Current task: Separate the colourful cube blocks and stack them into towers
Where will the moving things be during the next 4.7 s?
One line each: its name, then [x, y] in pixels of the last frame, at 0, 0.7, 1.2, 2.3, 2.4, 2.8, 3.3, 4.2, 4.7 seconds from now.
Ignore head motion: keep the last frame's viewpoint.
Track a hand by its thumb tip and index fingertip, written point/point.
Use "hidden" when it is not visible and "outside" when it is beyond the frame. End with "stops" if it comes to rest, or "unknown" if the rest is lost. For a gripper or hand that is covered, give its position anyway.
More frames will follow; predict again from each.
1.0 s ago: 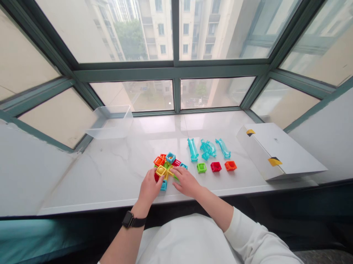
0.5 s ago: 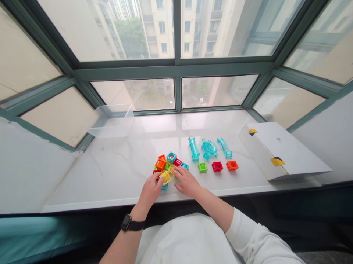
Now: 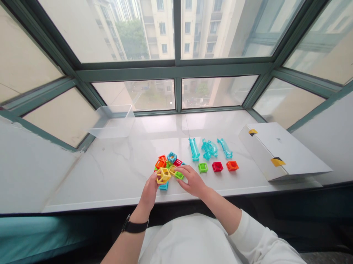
yellow cube block: [163, 175] [190, 175] [197, 178] [207, 182] stops
left hand: [157, 172]/[165, 171] [187, 181]/[184, 168] [195, 186]/[192, 174] [202, 190]/[202, 178] [203, 189]/[203, 177] [202, 189]/[203, 179] [201, 188]/[202, 178] [201, 188]/[201, 180] [201, 191]/[201, 176]
right hand: [178, 180]/[174, 171] [192, 182]/[186, 180] [199, 186]/[200, 176] [210, 188]/[206, 178] [209, 188]/[206, 178] [213, 189]/[206, 175] [215, 178]/[208, 171] [200, 175]/[197, 168] [205, 175]/[202, 168]

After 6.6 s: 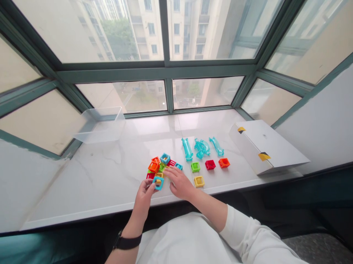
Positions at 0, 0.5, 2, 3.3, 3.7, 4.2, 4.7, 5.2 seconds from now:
blue cube block: [158, 183] [173, 174] [200, 170] [215, 179] stops
left hand: [155, 182]/[154, 182] [168, 174]/[169, 172] [183, 179]/[184, 180] [181, 181]/[181, 184] [181, 181]/[181, 184] [182, 183]/[181, 185] [159, 177]/[150, 168] [157, 170]/[150, 161]
right hand: [172, 184]/[163, 172] [181, 184]/[181, 168] [202, 174]/[201, 161] [219, 183]/[213, 172] [218, 183]/[214, 172] [219, 184]/[215, 171] [213, 173]/[211, 165] [172, 183]/[166, 172]

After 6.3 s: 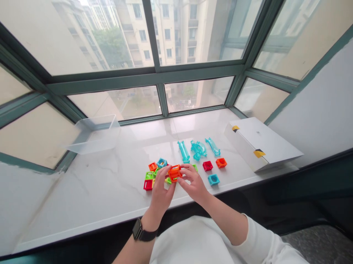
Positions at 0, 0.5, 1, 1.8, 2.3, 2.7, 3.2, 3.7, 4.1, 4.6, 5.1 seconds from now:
orange cube block: [175, 173] [180, 170] [194, 173] [235, 159] [223, 161] stops
left hand: [174, 180]/[170, 167] [178, 176]/[178, 174] [185, 181]/[187, 180] [174, 176]/[176, 177] [174, 176]/[176, 177] [174, 176]/[176, 177] [174, 176]/[176, 177] [174, 176]/[177, 177] [173, 177]/[177, 177] [163, 173]/[164, 172] [164, 173]/[159, 164]
right hand: [177, 179]/[176, 174] [183, 178]/[188, 162] [191, 181]/[195, 164] [230, 161]/[235, 155] [221, 164]/[225, 155] [220, 164]/[223, 155] [220, 164]/[223, 155] [220, 165]/[224, 156] [234, 166]/[238, 159] [186, 167]/[182, 162] [165, 171]/[162, 166]

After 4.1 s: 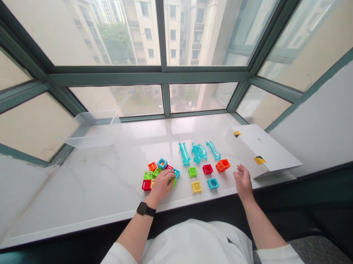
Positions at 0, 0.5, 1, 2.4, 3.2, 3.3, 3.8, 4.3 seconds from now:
blue cube block: [162, 164] [162, 164] [163, 164] [183, 178] [197, 182] [207, 180] [224, 181] [216, 181]
left hand: [173, 178]/[177, 178] [163, 174]/[164, 173] [164, 174]/[159, 164] [183, 180]/[185, 175] [186, 181]/[185, 181] [181, 178]/[179, 175] [174, 175]/[173, 169] [174, 175]/[173, 169]
right hand: [234, 171]/[239, 164] [187, 169]/[184, 163] [165, 172]/[162, 166] [187, 188]/[188, 172] [195, 190]/[198, 174] [203, 186]/[207, 172] [220, 186]/[224, 175] [213, 186]/[216, 175]

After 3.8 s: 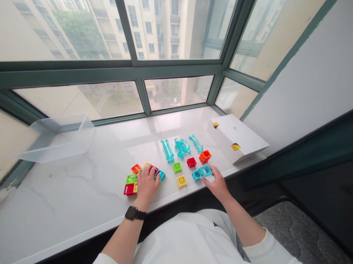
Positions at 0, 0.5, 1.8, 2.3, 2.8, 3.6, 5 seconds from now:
yellow cube block: [136, 188] [136, 188] [136, 188] [136, 188] [136, 188] [136, 188] [147, 194]
left hand: [158, 174]/[156, 168] [158, 174]/[157, 168] [158, 174]/[157, 168] [158, 174]/[156, 168] [158, 174]/[157, 168] [139, 192]/[139, 185] [144, 196]/[145, 182]
right hand: [203, 177]/[206, 166] [197, 178]/[200, 168] [198, 179]/[201, 167] [198, 178]/[200, 167] [203, 177]/[207, 163] [156, 195]/[150, 184] [150, 198]/[149, 197]

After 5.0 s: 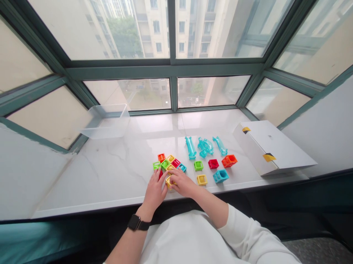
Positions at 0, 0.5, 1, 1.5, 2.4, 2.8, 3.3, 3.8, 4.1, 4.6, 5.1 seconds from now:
yellow cube block: [169, 182] [175, 170] [192, 173] [197, 175] [205, 176] [203, 177] stops
left hand: [165, 183]/[167, 172] [168, 183]/[168, 172] [188, 181]/[184, 169] [191, 180]/[193, 170] [202, 183]/[200, 173] [201, 184]/[201, 176] [200, 184]/[201, 176] [199, 184]/[200, 176] [200, 184]/[200, 176] [200, 185]/[200, 175] [162, 174]/[158, 171]
right hand: [170, 186]/[170, 185] [180, 171]/[183, 172] [198, 176]/[199, 174] [201, 181]/[194, 176] [207, 181]/[205, 168] [208, 183]/[206, 171] [209, 183]/[205, 171] [209, 183]/[205, 171] [207, 184]/[205, 169] [203, 183]/[198, 172] [198, 175]/[191, 169]

